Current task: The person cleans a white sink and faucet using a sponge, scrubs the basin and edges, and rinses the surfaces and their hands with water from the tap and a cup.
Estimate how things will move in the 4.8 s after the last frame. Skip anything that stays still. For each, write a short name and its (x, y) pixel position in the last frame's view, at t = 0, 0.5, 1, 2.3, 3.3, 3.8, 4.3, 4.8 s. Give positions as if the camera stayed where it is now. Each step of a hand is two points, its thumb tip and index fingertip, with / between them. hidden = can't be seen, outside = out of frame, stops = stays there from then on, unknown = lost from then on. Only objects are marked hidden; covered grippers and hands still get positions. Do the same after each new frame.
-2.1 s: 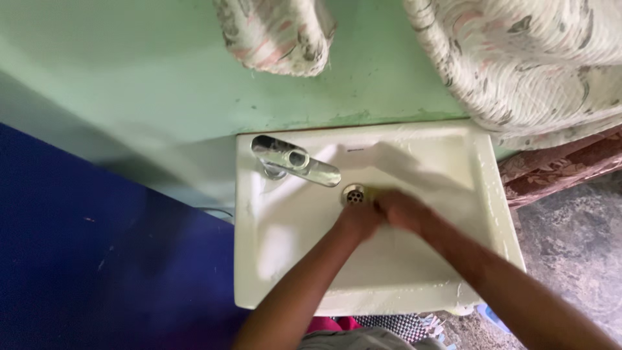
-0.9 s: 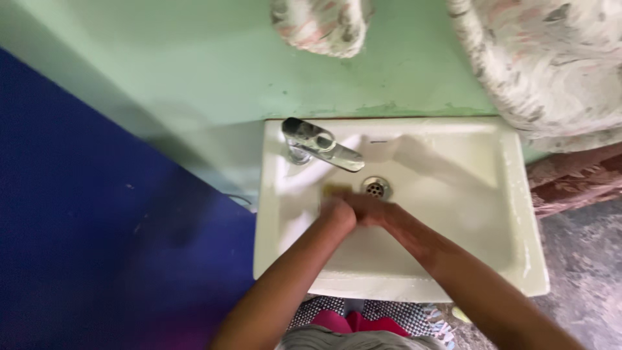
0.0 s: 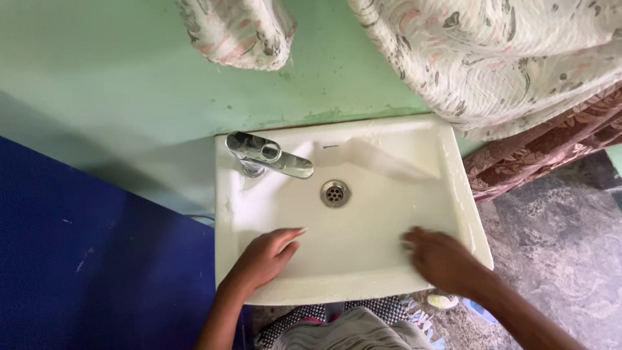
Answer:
yellow and green sponge: hidden hidden hidden hidden (337, 132) (329, 142) (321, 153) (353, 171)
left hand: (296, 246)/(303, 231) (309, 246)/(315, 235) (322, 243)/(329, 235) (218, 284)/(226, 272) (266, 123)/(262, 105) (252, 120)/(262, 119) (258, 120)/(268, 121) (259, 124)/(278, 126)
right hand: (412, 253)/(408, 249) (461, 143)/(459, 150) (478, 220)/(461, 226) (256, 266)/(258, 254) (332, 139)/(330, 132) (294, 161)/(287, 147) (311, 165)/(314, 140) (339, 140)/(333, 142)

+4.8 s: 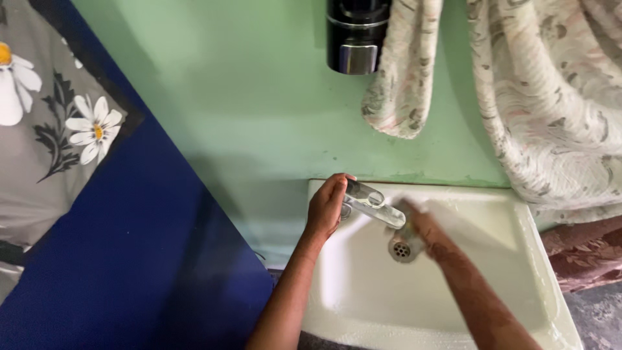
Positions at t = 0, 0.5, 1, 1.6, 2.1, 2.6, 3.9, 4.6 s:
yellow and green sponge: (408, 231) (366, 222) (326, 213) (396, 242) (379, 238) (375, 242) (363, 232) (380, 237)
left hand: (340, 179)/(352, 182) (299, 187)/(319, 178) (308, 191)/(313, 184) (371, 209)/(373, 186) (375, 202)/(367, 181) (376, 199)/(365, 179) (343, 230)/(336, 222) (365, 220)/(376, 213)
right hand: (400, 202)/(390, 202) (316, 193)/(332, 192) (344, 222)/(333, 210) (400, 227)/(397, 220) (391, 207)/(366, 210) (364, 221)/(357, 221) (360, 214)/(353, 216) (373, 218)/(371, 206)

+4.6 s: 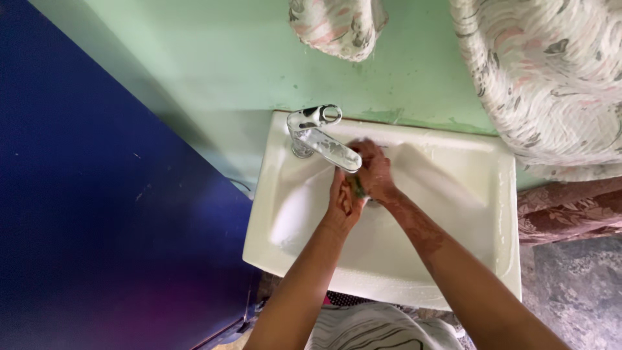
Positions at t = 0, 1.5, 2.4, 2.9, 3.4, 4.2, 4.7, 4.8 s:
yellow and green sponge: (358, 183) (362, 189) hidden hidden (362, 188) (316, 91) (379, 111) (389, 141)
left hand: (341, 163)/(356, 157) (341, 166)/(352, 169) (347, 163)/(357, 170) (362, 191)/(364, 185) (333, 167)/(335, 160) (301, 117)/(317, 114) (345, 114)/(334, 123) (347, 120)/(333, 131)
right hand: (352, 162)/(352, 149) (355, 158)/(341, 169) (350, 161)/(349, 161) (357, 173)/(355, 167) (365, 159)/(357, 160) (329, 85)/(318, 79) (383, 101)/(401, 121) (392, 134)/(398, 137)

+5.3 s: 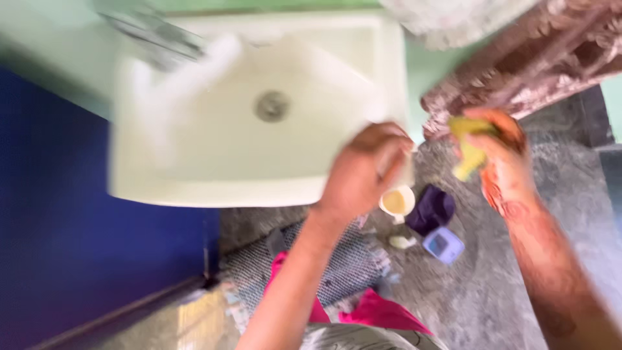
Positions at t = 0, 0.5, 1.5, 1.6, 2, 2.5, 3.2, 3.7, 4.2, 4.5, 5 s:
yellow and green sponge: (469, 144) (466, 267) (449, 232) stops
cream plastic mug: (397, 201) (397, 201) (446, 186) (469, 170) (368, 31) (245, 65) (237, 96) (215, 68) stops
chrome faucet lever: (141, 24) (141, 24) (141, 24) (141, 24) (141, 24) outside outside stops
left hand: (406, 148)/(408, 143) (374, 236)/(374, 235) (422, 247)/(426, 240) (440, 244)/(447, 237) (242, 46)/(248, 4) (193, 15)/outside (271, 76)/(275, 76) (269, 68)/(277, 66) (264, 70)/(272, 67) (273, 66)/(281, 66) (278, 100)/(281, 104)
right hand: (474, 136)/(472, 113) (467, 246)/(469, 253) (457, 201)/(451, 210) (480, 193)/(477, 198) (410, 72)/(407, 81) (305, 74)/(295, 75) (300, 89)/(307, 92) (265, 64)/(261, 52) (234, 53)/(226, 61) (240, 51)/(236, 66) (351, 55)/(393, 31)

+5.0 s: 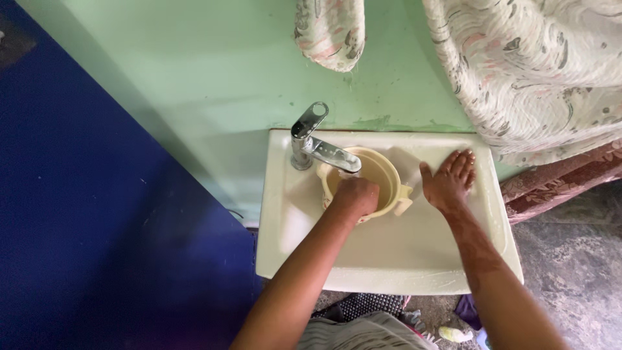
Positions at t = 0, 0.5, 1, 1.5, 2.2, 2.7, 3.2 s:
dark purple cloth: (467, 310) (467, 310) (467, 310) (467, 310) (495, 277) (507, 317) outside
left hand: (368, 195)/(367, 197) (404, 188)/(404, 188) (556, 276)/(570, 265) (446, 300)/(446, 272) (425, 301)/(428, 274) (479, 316)/(481, 289) (582, 282)/(574, 262)
right hand: (424, 164)/(456, 149) (425, 185)/(417, 172) (560, 255)/(546, 249) (501, 302)/(500, 298) (478, 305)/(483, 293) (506, 318)/(497, 308) (590, 349)/(591, 267)

